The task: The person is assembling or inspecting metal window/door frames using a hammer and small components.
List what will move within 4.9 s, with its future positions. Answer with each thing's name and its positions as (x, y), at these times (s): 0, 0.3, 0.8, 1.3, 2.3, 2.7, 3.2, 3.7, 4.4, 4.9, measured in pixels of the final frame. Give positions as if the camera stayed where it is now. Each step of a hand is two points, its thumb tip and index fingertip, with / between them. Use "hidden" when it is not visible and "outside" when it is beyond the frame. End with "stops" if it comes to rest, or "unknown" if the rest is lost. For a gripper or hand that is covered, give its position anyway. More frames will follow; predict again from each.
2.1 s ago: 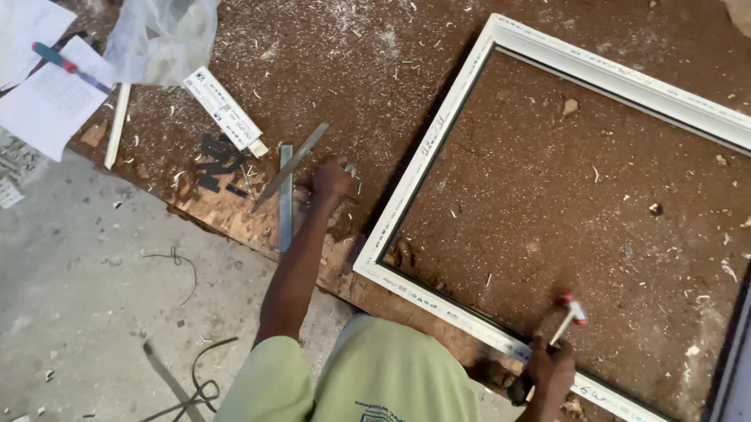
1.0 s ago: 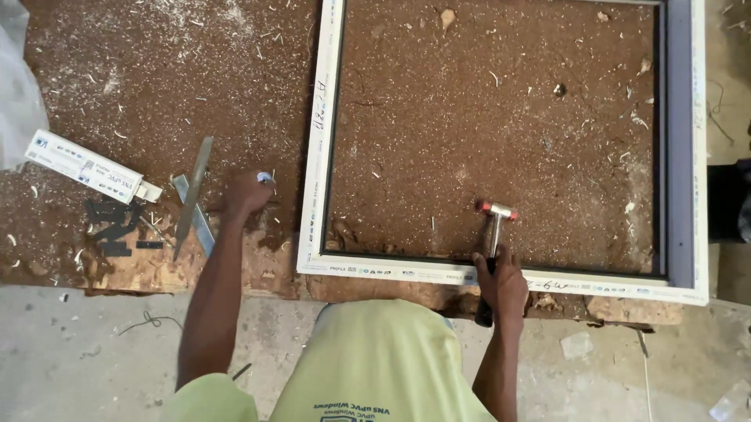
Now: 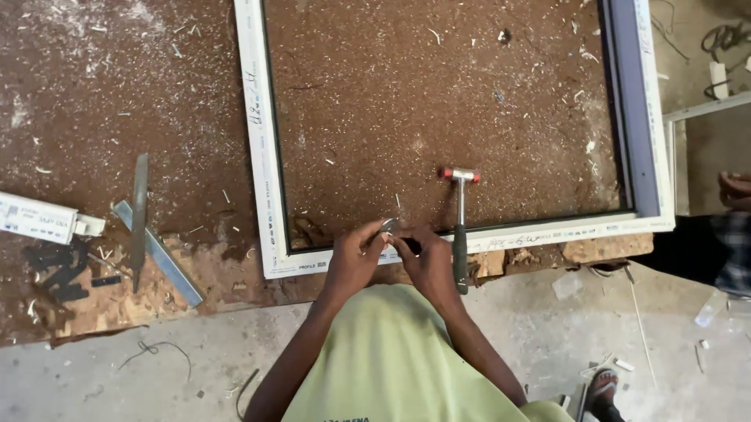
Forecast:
red-tipped mallet with black grip: (460, 226) (460, 226) (460, 226) (443, 211) (378, 231) (379, 230) (390, 225) (385, 228) (378, 224) (379, 205)
small round metal roller: (388, 226) (380, 228) (370, 233) (347, 217) (335, 199) (335, 200) (341, 176) (331, 173) (334, 171) (335, 176)
left hand: (384, 237)/(386, 221) (375, 238)/(378, 221) (357, 239)/(365, 224) (341, 219)/(341, 216) (345, 197)/(341, 192) (343, 194)/(343, 188) (337, 171)/(339, 171) (327, 176)/(336, 169) (329, 175)/(339, 165) (334, 171)/(344, 170)
right hand: (392, 240)/(397, 234) (387, 238)/(390, 233) (374, 239)/(382, 225) (408, 222)/(435, 203) (382, 256)/(385, 228) (383, 256)/(390, 228) (387, 239)/(395, 222) (382, 243)/(384, 236) (374, 248)/(379, 223) (385, 250)/(392, 216)

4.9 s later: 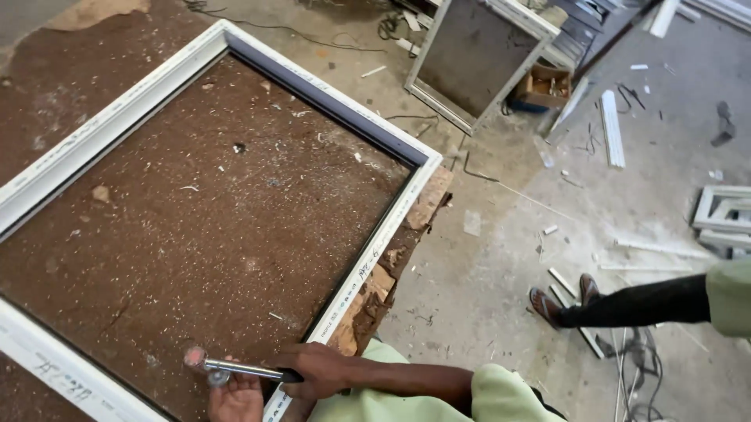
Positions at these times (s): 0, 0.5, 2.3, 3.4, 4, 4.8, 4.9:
red-tipped mallet with black grip: (249, 370) (288, 332) (281, 340) stops
small round metal roller: (218, 376) (206, 409) (248, 398) (244, 396) (275, 393) (254, 393) (250, 394)
left hand: (212, 374)/(220, 364) (206, 390)/(221, 380) (249, 395)/(248, 408) (252, 400)/(250, 402) (273, 396)/(266, 396) (257, 397)/(239, 392) (254, 397)/(237, 389)
right hand: (290, 391)/(268, 364) (278, 350)/(277, 344) outside outside (309, 365)/(322, 342) (295, 351)/(306, 342) (290, 351)/(306, 339)

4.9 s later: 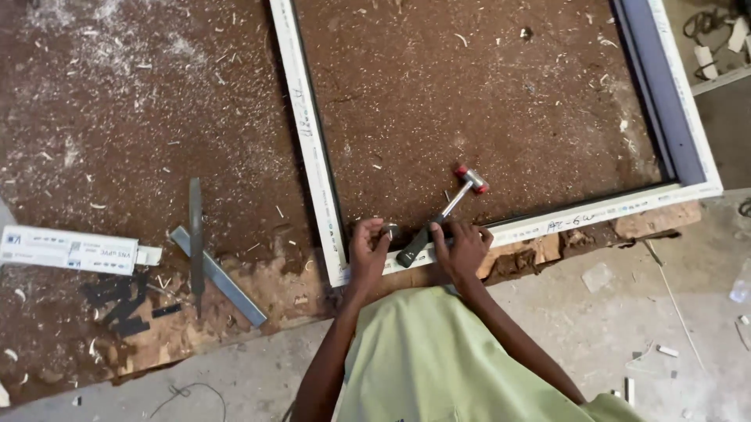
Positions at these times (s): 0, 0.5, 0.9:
small round metal roller: (388, 231) (384, 209) (382, 195)
left hand: (389, 235)/(382, 220) (377, 190)/(382, 184) (379, 195)/(380, 185)

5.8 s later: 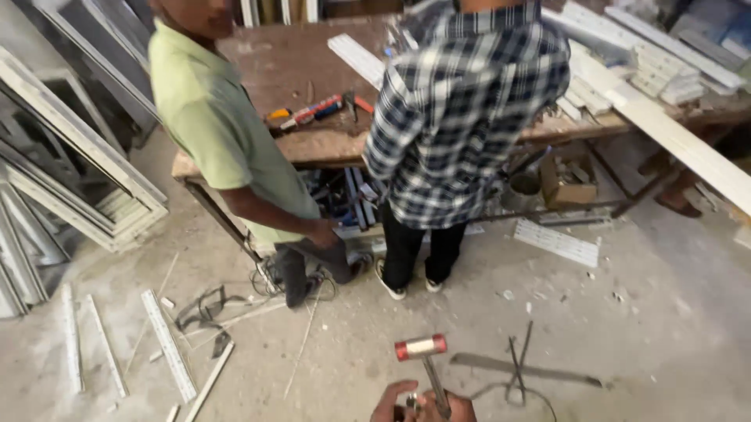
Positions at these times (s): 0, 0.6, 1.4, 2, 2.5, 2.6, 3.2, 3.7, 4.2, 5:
red-tipped mallet with black grip: (438, 393) (462, 382) (489, 382) (479, 370) (470, 373) (470, 376) (484, 364) (500, 397) (459, 370) outside
small round metal roller: (411, 402) (429, 383) (457, 382) (450, 372) (444, 369) (444, 371) (453, 362) (420, 342) (412, 331) outside
left hand: (410, 401)/(412, 376) (432, 388)/(425, 367) (455, 392)/(447, 399) (453, 374)/(451, 387) (451, 371)/(448, 388) (450, 374)/(445, 389) (454, 368)/(444, 377) (415, 351)/(417, 344) (411, 337)/(417, 337) outside
right hand: (421, 395)/(420, 399) (440, 382)/(441, 388) (455, 378)/(456, 389) (455, 379)/(459, 373) (450, 377)/(454, 386) (450, 377)/(453, 388) (465, 365)/(460, 371) (491, 390)/(483, 384) (452, 377)/(454, 375) outside

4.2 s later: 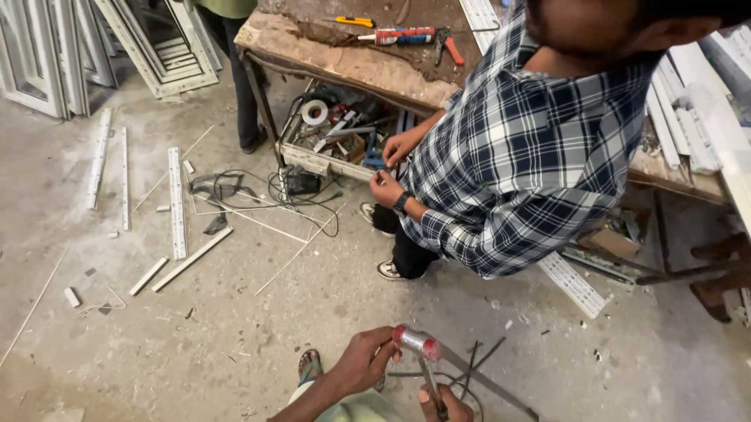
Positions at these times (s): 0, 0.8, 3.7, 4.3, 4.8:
red-tipped mallet with black grip: (433, 389) outside hidden (688, 193) (695, 157)
small round metal roller: (398, 338) outside (719, 195) (637, 145) (596, 144)
left hand: (394, 343)/(400, 344) outside (715, 198)/(711, 196) (637, 147)/(631, 141) (599, 146)/(594, 146)
right hand: (424, 393)/(427, 392) outside unknown

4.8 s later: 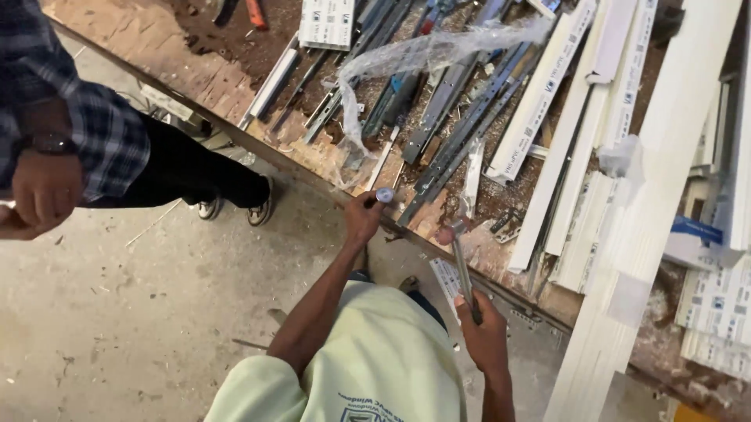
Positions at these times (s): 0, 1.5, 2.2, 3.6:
red-tipped mallet with black grip: (465, 279) (434, 224) stops
small round metal roller: (384, 196) (401, 198) (408, 200) (402, 209)
left hand: (382, 201)/(381, 197) (399, 205)/(396, 197) (406, 206)/(403, 198) (399, 212)/(395, 206)
right hand: (458, 301)/(459, 299) (435, 231)/(435, 243) (440, 233)/(440, 242) (441, 238)/(435, 247)

